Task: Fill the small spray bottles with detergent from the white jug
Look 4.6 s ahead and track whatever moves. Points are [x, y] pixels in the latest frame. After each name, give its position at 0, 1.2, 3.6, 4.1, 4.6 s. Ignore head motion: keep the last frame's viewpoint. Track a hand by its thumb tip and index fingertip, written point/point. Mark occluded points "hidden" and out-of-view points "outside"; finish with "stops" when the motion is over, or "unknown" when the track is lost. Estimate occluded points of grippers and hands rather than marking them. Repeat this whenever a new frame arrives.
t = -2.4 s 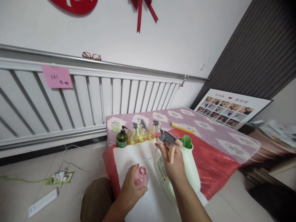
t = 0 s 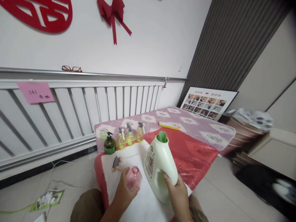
white detergent jug with green spout: [160, 166] [166, 180] hidden hidden hidden
right hand: [165, 173]/[167, 170] [186, 180]/[185, 176] unknown

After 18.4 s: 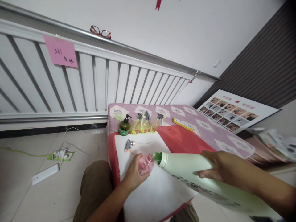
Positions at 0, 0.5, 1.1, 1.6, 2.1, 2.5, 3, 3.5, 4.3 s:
white detergent jug with green spout: [201, 176] [201, 176] [201, 176] [201, 176] [201, 176] [201, 176] [201, 176] [203, 178] [211, 163]
right hand: [200, 172]/[203, 168] [199, 171]/[203, 167] [199, 171]/[203, 167] [200, 172]/[204, 169] [200, 172]/[203, 168] [200, 171]/[202, 167] [200, 172]/[202, 167] [200, 174]/[203, 170] [198, 158]/[198, 154]

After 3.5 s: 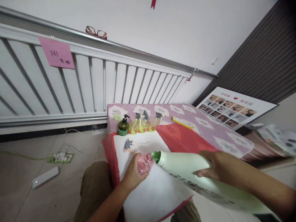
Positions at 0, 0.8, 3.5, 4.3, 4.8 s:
grey trigger spray head: [128, 144] [128, 144] [121, 138] [164, 135] [175, 129]
white detergent jug with green spout: [198, 175] [204, 160] [188, 154] stops
left hand: [144, 172]/[140, 153] [143, 172]/[139, 153] [123, 140]/[123, 136] [159, 136]/[168, 132] [139, 159]/[135, 142]
right hand: [198, 171]/[201, 167] [196, 155]/[196, 152] unknown

